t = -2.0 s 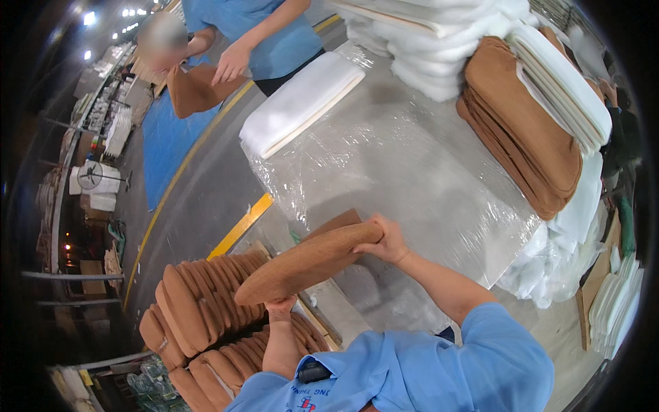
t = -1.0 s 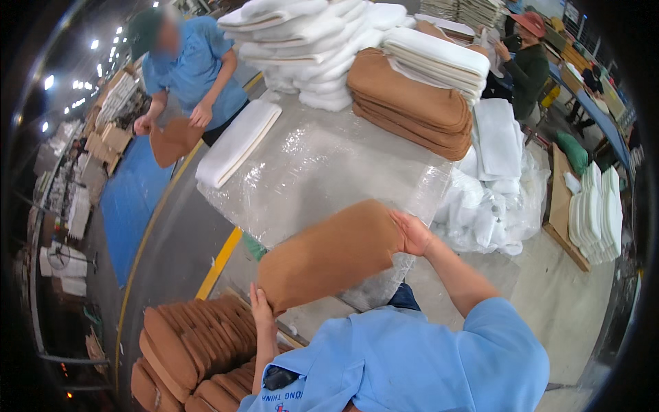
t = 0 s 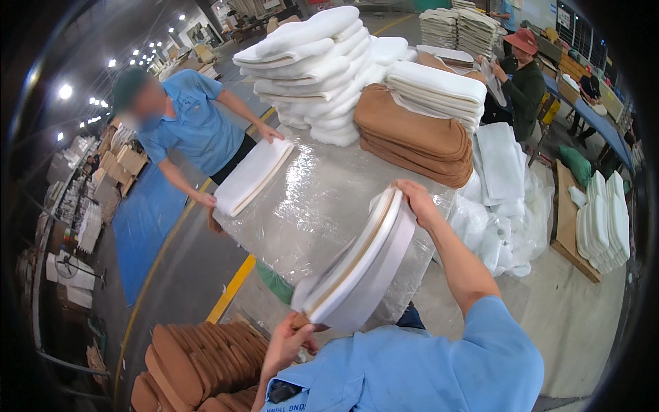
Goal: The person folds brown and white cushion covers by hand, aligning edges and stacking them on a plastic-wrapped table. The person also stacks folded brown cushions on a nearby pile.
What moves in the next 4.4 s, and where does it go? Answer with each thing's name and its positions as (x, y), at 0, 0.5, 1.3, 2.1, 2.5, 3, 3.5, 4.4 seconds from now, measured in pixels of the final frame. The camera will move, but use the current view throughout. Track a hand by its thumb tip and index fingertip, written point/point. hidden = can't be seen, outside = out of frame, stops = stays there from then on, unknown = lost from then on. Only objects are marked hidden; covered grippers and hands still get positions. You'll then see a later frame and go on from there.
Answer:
brown padded cushion cover: (355, 257) (378, 252) (395, 250) (365, 270) (366, 275) (384, 318) (390, 318) (381, 311)
left hand: (312, 325)/(312, 317) (373, 304)/(357, 278) (384, 293)/(373, 270) (277, 287)/(303, 285) (286, 294)/(308, 295) (335, 313)/(328, 307) (370, 288)/(361, 289) (353, 281)/(349, 276)
right hand: (398, 181)/(389, 184) (377, 190)/(374, 176) (386, 187)/(382, 189) (450, 221)/(428, 232) (439, 230)/(427, 240) (418, 279)/(429, 275) (404, 273)/(410, 275) (381, 286)/(371, 278)

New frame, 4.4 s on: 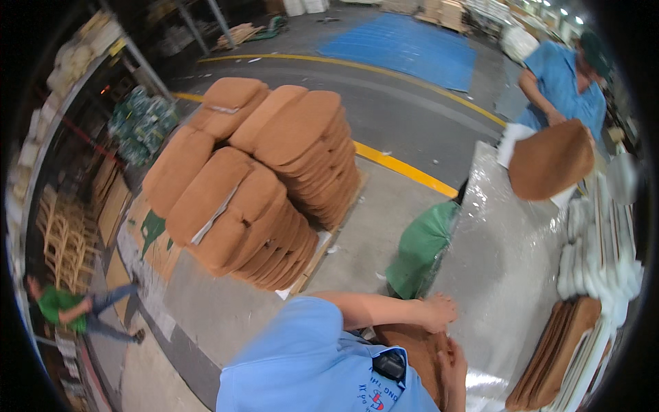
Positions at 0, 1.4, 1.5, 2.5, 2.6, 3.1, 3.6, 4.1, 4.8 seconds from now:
brown padded cushion cover: (414, 355) (423, 341) (421, 336) (212, 191) (233, 201) (228, 219) (233, 215) (225, 212) (225, 210)
left hand: (448, 327)/(450, 319) (322, 311)/(328, 312) (283, 297)/(290, 298) (179, 222)/(187, 221) (186, 217)/(194, 217) (181, 216)/(189, 216) (192, 218)/(179, 216) (179, 216)/(176, 219) (185, 263)/(190, 264)
right hand: (441, 354)/(448, 342) (451, 362)/(465, 339) (453, 363)/(470, 341) (269, 197)/(270, 191) (272, 215)/(278, 210) (260, 221)/(274, 217) (262, 220)/(279, 216) (253, 223)/(270, 221) (254, 229)/(270, 230)

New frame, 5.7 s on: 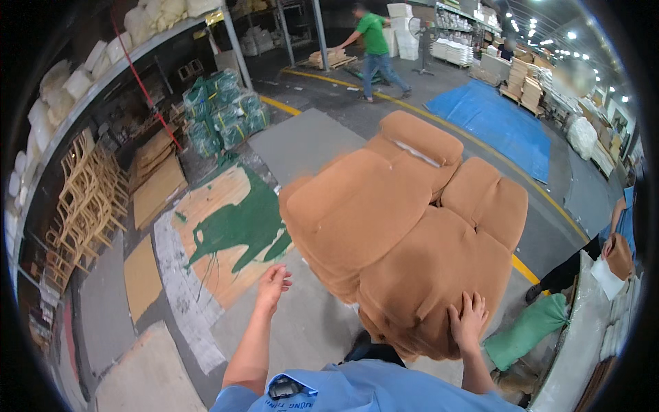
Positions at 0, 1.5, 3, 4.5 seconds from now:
left hand: (282, 267)/(285, 265) (329, 191)/(323, 186) (367, 228)/(376, 208) outside
right hand: (450, 308)/(466, 293) (380, 226)/(404, 220) (452, 259)/(468, 266) outside

